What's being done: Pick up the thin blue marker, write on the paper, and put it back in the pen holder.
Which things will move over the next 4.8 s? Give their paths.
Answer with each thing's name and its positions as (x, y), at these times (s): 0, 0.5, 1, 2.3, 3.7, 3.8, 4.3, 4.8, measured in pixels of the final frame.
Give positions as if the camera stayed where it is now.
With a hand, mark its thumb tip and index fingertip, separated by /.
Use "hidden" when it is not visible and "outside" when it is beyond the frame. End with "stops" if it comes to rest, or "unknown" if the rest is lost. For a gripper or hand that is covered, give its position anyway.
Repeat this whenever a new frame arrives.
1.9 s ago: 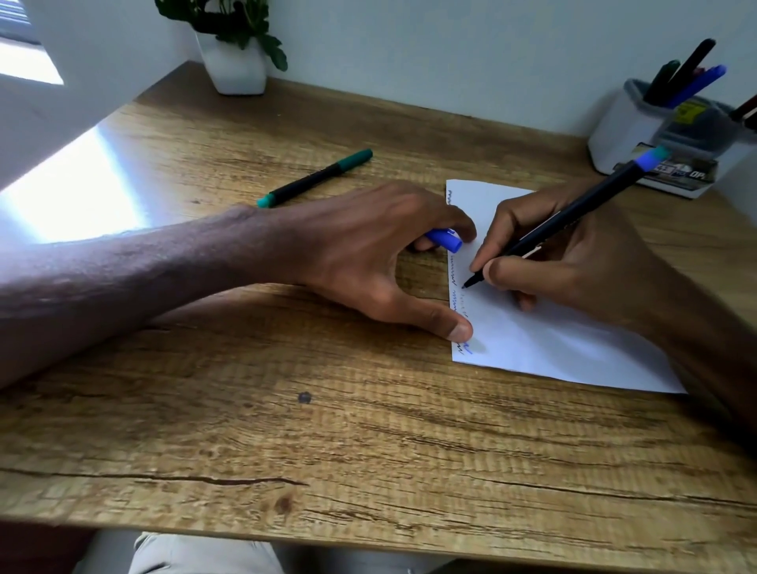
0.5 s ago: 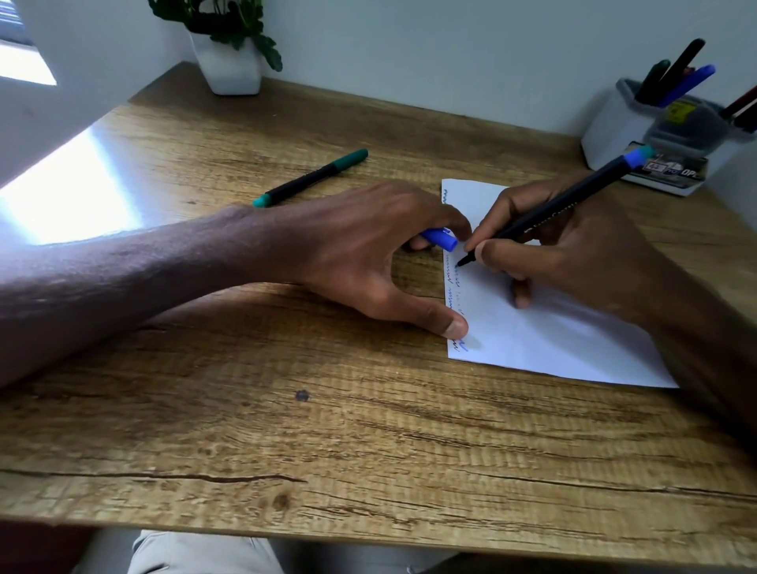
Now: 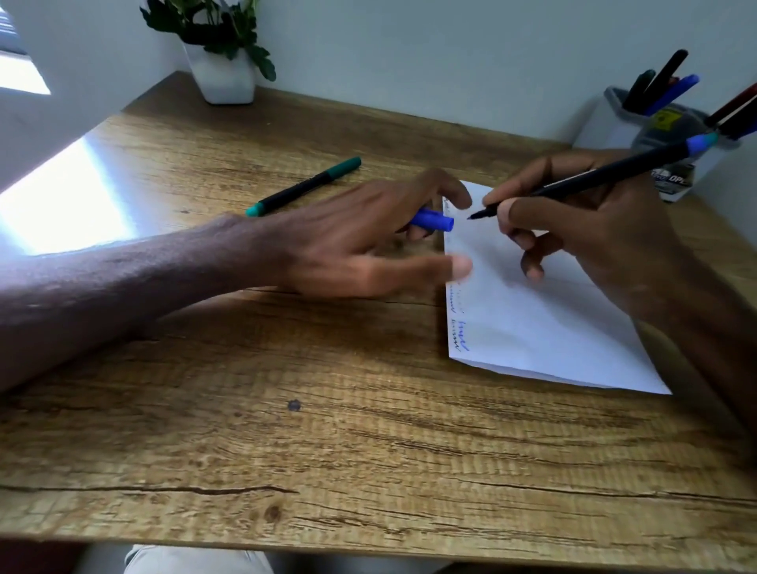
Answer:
thin blue marker: (594, 178) (588, 176) (571, 174) (496, 172) outside (736, 79) (744, 75) (733, 88)
blue marker cap: (432, 220) (433, 194) (434, 198) (436, 163) outside outside outside (744, 76)
left hand: (461, 262)/(465, 209) (422, 190)/(450, 205) (445, 192)/(454, 199) (455, 167)/(446, 164) (512, 211)/(511, 211) stops
right hand: (500, 209)/(491, 204) (518, 185)/(506, 177) (516, 185)/(504, 182) (528, 173)/(528, 157) outside outside outside outside

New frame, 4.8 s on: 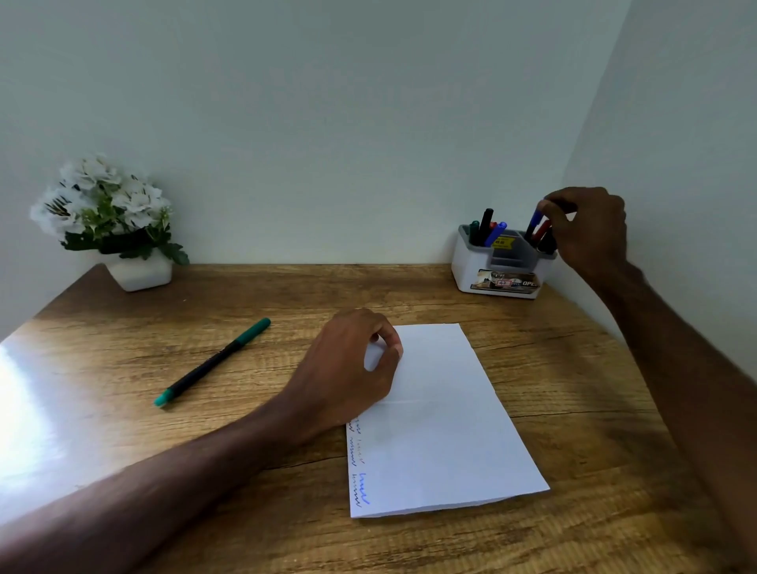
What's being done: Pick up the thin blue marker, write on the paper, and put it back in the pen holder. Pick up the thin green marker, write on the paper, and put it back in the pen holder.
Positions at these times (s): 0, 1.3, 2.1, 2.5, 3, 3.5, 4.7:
thin green marker: (214, 362) hidden (358, 352) (389, 329) (386, 345) (397, 294) (401, 362)
green marker cap: (253, 331) hidden (335, 295) (348, 307) (328, 314) (312, 321) (341, 344)
left hand: (398, 343)/(397, 345) (289, 324)/(280, 300) (331, 297)/(339, 284) (358, 311)/(348, 310) (350, 332)/(368, 302) (339, 338)/(322, 342) (348, 384)/(353, 354)
right hand: (547, 202)/(545, 203) (396, 348)/(374, 357) (369, 295)/(345, 327) (364, 318)/(353, 321) (357, 339)/(362, 317) (407, 315)/(389, 288) (374, 379)/(370, 387)

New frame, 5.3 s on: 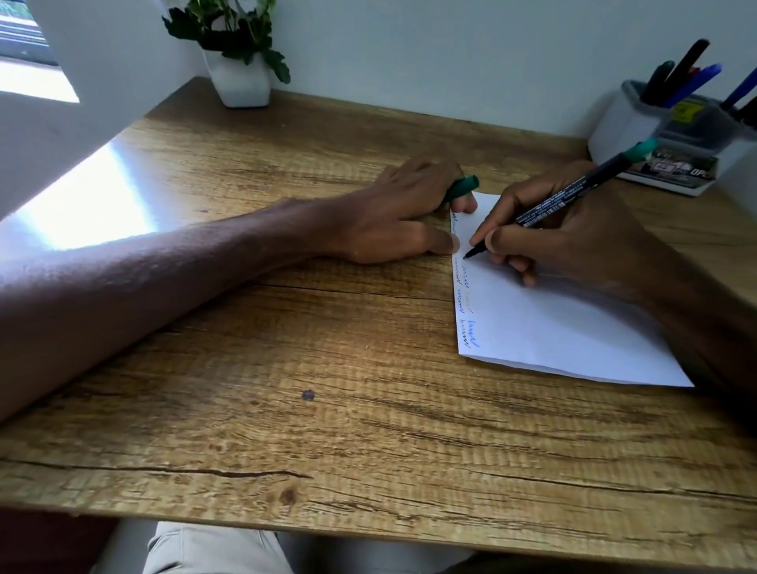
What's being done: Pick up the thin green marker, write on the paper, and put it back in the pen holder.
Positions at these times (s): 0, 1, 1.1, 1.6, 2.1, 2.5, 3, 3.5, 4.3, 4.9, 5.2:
thin green marker: (562, 199) (558, 193) (556, 193) (556, 190) (621, 145) (614, 144) (570, 163) (546, 171) (601, 123) outside outside
green marker cap: (461, 187) (462, 187) (462, 187) (462, 187) (454, 156) (463, 163) (475, 178) (471, 185) (568, 103) outside outside
left hand: (460, 235)/(462, 210) (463, 234)/(459, 211) (463, 233)/(458, 211) (462, 234)/(456, 210) (449, 160)/(446, 175) (458, 167)/(466, 173) (474, 180)/(483, 184) (467, 188)/(476, 192) (588, 117)/(572, 96) (555, 223)/(561, 209) (554, 223)/(559, 208)
right hand: (486, 236)/(481, 243) (486, 228)/(481, 231) (486, 228)/(482, 231) (484, 223)/(479, 226) (561, 147)/(526, 143) (558, 152)/(536, 144) (521, 173)/(513, 168) (504, 190)/(499, 171) (587, 126)/(586, 89) outside outside

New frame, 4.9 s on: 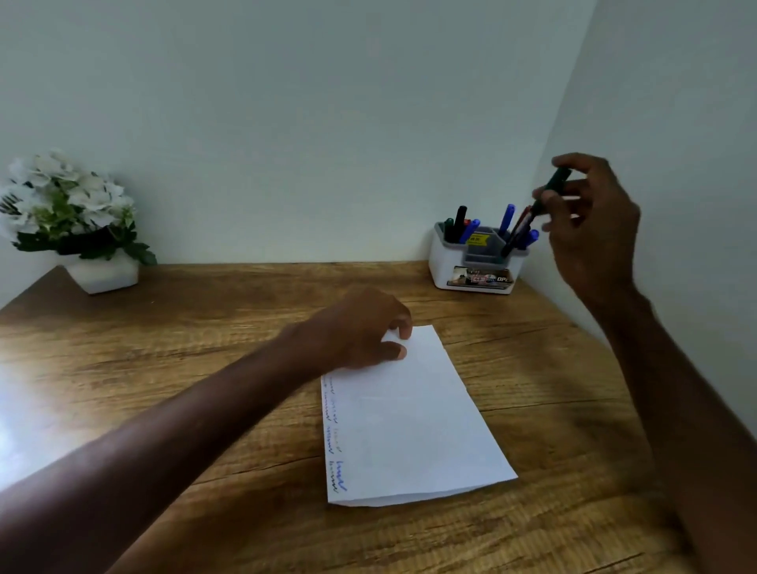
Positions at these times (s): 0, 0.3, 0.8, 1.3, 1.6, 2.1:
thin green marker: (535, 212) (544, 154) (527, 208) (519, 226) hidden hidden
green marker cap: (556, 183) (569, 124) (538, 185) (523, 213) hidden hidden
folded white paper: (402, 412) (402, 412) (402, 412) (402, 412) (402, 412) (383, 420)
right hand: (552, 190)/(560, 157) (571, 130)/(574, 106) (536, 184)/(533, 175) (526, 204)/(521, 209) (530, 211)/(518, 202) (419, 332)/(412, 334)

